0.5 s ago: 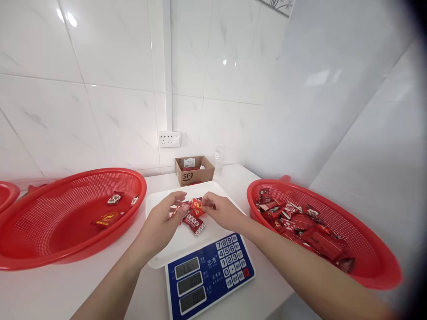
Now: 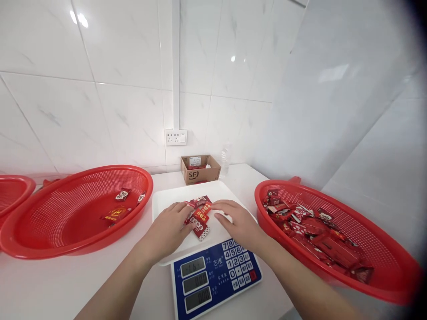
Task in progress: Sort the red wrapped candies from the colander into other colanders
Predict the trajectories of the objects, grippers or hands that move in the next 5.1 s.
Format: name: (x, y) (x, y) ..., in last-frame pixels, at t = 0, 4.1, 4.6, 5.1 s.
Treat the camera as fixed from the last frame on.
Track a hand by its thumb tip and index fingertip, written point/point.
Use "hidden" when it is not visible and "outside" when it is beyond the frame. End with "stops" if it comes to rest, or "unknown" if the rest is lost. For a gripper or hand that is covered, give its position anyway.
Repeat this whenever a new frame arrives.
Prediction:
large red colander with sticker: (80, 211) hidden outside outside

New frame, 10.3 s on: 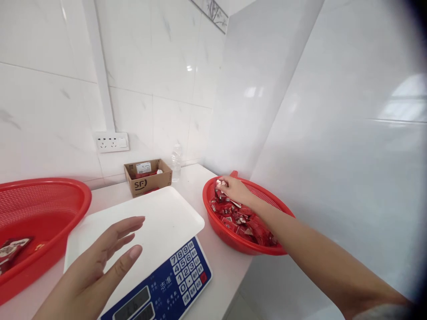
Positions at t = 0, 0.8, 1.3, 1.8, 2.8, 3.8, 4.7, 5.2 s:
dark red candy packet with white lettering: hidden (105, 228) (114, 239) (129, 256) (129, 258) (134, 257) stops
dark red candy packet with white lettering: (221, 189) (126, 256) (155, 227) (154, 221) (146, 236) (151, 234) stops
left hand: (134, 243)/(137, 222) (109, 223)/(117, 235) (120, 227)/(120, 226) (134, 243)/(138, 234) (126, 251)/(146, 236) (135, 235)/(137, 226) (137, 239)/(140, 233) (137, 239)/(140, 231)
right hand: (216, 185)/(216, 184) (121, 228)/(122, 229) (151, 215)/(151, 213) (159, 229)/(153, 221) (148, 241)/(136, 238) (231, 207)/(230, 205) (229, 204)/(228, 203) (233, 192)/(233, 191)

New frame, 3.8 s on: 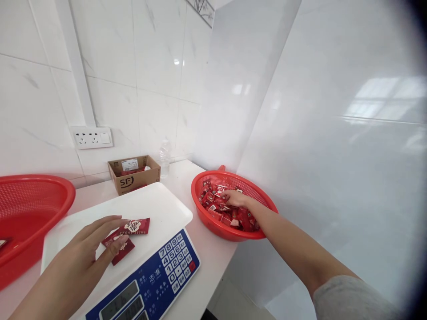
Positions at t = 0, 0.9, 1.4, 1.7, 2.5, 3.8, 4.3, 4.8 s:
red and yellow candy packet: hidden hidden (221, 194) (202, 179) (101, 224) (112, 230) stops
left hand: (120, 231)/(122, 224) (122, 236)/(126, 231) (123, 236)/(126, 229) (119, 232)/(122, 224) (110, 243)/(115, 231) (114, 245)/(123, 228) (112, 245)/(120, 228) (117, 248)/(126, 233)
right hand: (219, 200)/(218, 198) (216, 198)/(216, 197) (220, 185)/(220, 185) (208, 176)/(204, 172) (131, 228)/(123, 232) (225, 207)/(224, 204) (224, 201)/(225, 199) (215, 183)/(214, 186)

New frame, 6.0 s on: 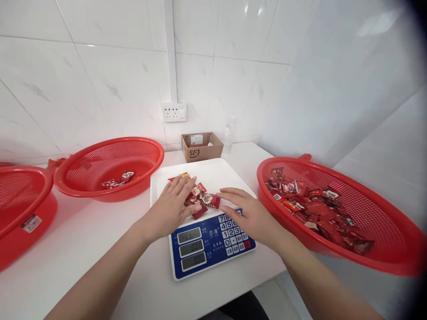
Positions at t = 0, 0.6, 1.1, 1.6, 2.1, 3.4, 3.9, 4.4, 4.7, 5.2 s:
left hand: (200, 204)/(196, 179) (147, 249)/(145, 226) (138, 280)/(135, 254) (139, 272)/(136, 253) (145, 271)/(140, 256) (153, 286)/(157, 266) unknown
right hand: (223, 205)/(214, 195) (266, 231)/(261, 225) (266, 236)/(259, 231) (265, 238)/(255, 234) (266, 244)/(255, 241) unknown

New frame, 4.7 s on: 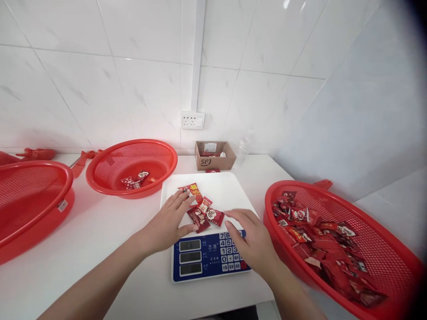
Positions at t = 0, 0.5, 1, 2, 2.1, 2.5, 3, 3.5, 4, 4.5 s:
dark red candy packet with white lettering: (199, 218) (199, 218) (198, 219) (200, 220) (200, 220) (200, 218) (198, 217) (198, 218) (208, 219) (209, 217)
dark red candy packet with white lettering: (214, 216) (215, 207) (215, 215) (218, 213) (217, 214) (215, 216) (215, 212) (216, 214) (218, 212) (222, 209)
small red and white candy: (205, 204) (210, 204) (205, 205) (208, 208) (208, 208) (208, 208) (208, 208) (210, 208) (215, 208) (218, 206)
left hand: (196, 224)/(195, 198) (197, 224)/(201, 205) (199, 220)/(202, 196) (201, 231)/(207, 206) (199, 230)/(207, 207) (202, 227)/(206, 205) (200, 228)/(205, 205) (200, 227)/(204, 207) (205, 234)/(213, 223) (206, 244)/(214, 226)
right hand: (230, 220)/(222, 213) (216, 211)/(207, 200) (216, 220)/(204, 208) (217, 217)/(210, 205) (217, 222)/(209, 208) (219, 226)/(209, 210) (218, 218)/(207, 205) (215, 210)/(207, 204) (219, 211)/(214, 207) (222, 208)/(217, 204)

